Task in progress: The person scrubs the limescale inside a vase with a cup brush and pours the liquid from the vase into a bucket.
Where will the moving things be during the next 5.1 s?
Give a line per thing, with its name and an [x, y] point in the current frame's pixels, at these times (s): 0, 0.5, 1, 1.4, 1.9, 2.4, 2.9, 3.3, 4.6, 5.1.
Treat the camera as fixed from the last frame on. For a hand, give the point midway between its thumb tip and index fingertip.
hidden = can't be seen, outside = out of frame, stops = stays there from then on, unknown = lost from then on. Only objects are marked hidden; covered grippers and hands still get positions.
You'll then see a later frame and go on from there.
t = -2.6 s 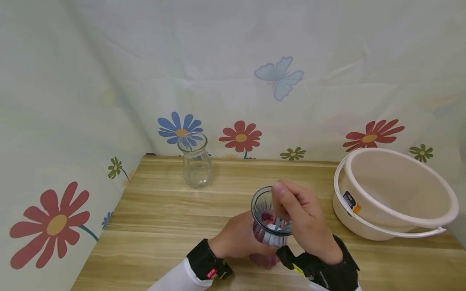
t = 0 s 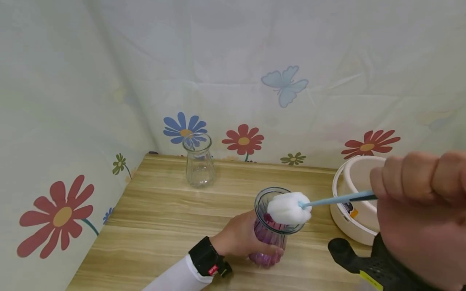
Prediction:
white sponge cup brush with blue handle: [331, 201] [337, 199] [342, 198] [345, 197] [327, 192] [319, 195] [319, 202] [322, 207] [321, 222] [320, 222]

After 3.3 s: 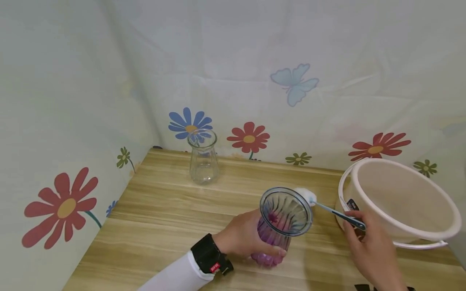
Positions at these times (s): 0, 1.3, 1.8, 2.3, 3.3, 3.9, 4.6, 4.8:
white sponge cup brush with blue handle: [328, 209] [325, 224] stops
right hand: [344, 215] [340, 246] [342, 247] [338, 241] [279, 218] [274, 218] [272, 221] [271, 222]

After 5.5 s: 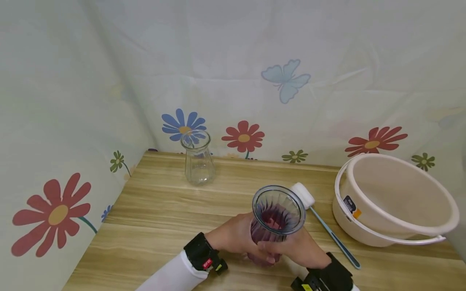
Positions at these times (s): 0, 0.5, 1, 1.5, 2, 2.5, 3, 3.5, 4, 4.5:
purple and blue glass vase: [273, 225] [282, 217] [314, 203] [340, 182] [346, 175] [350, 169] [358, 169] [357, 168] [355, 168] [354, 161]
left hand: [277, 239] [278, 226] [280, 215] [290, 192] [300, 174] [315, 166] [337, 168] [336, 166] [334, 166] [334, 159]
right hand: [266, 223] [277, 209] [317, 182] [351, 165] [360, 162] [362, 160] [376, 166] [374, 165] [375, 165] [373, 154]

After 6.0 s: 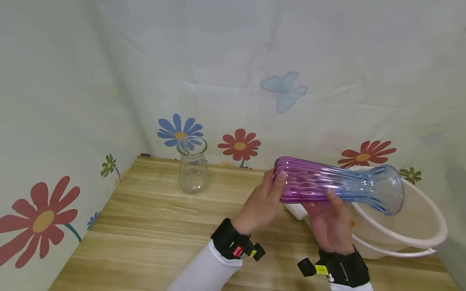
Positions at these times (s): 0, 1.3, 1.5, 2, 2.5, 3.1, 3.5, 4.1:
purple and blue glass vase: [336, 184] [247, 193] [236, 196] [213, 198] [201, 199] [171, 186] [162, 183] [156, 183]
left hand: [284, 171] [223, 206] [221, 210] [216, 208] [207, 206] [184, 189] [174, 185] [168, 183]
right hand: [326, 177] [241, 192] [230, 194] [209, 197] [204, 199] [197, 211] [190, 216] [188, 217]

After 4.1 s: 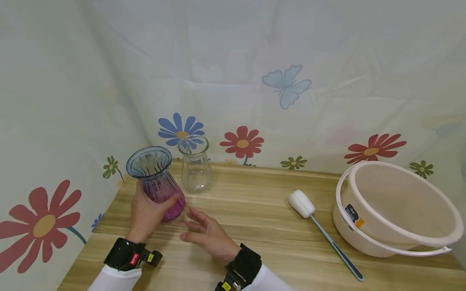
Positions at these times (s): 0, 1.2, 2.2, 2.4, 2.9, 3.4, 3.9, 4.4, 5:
clear glass vase: [195, 164] [195, 164] [195, 164] [195, 164] [197, 163] [196, 163] [196, 162] [205, 162] [223, 175]
left hand: [170, 183] [165, 185] [204, 188] [202, 176] [200, 159] [200, 158] [202, 158] [210, 157] [226, 165]
right hand: [191, 218] [197, 212] [213, 201] [216, 200] [223, 198] [226, 197] [226, 198] [230, 192] [241, 185]

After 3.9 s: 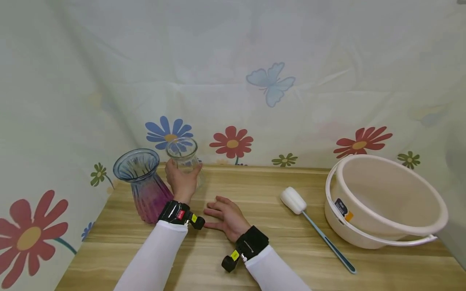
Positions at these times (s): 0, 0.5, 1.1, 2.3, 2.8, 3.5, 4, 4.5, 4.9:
clear glass vase: [185, 165] [194, 164] [211, 176] [237, 195] [248, 208] [260, 221] [263, 225] stops
left hand: [192, 160] [200, 158] [215, 166] [245, 181] [255, 196] [269, 210] [272, 212] stops
right hand: [218, 198] [222, 193] [232, 185] [250, 212] [259, 225] [268, 238] stops

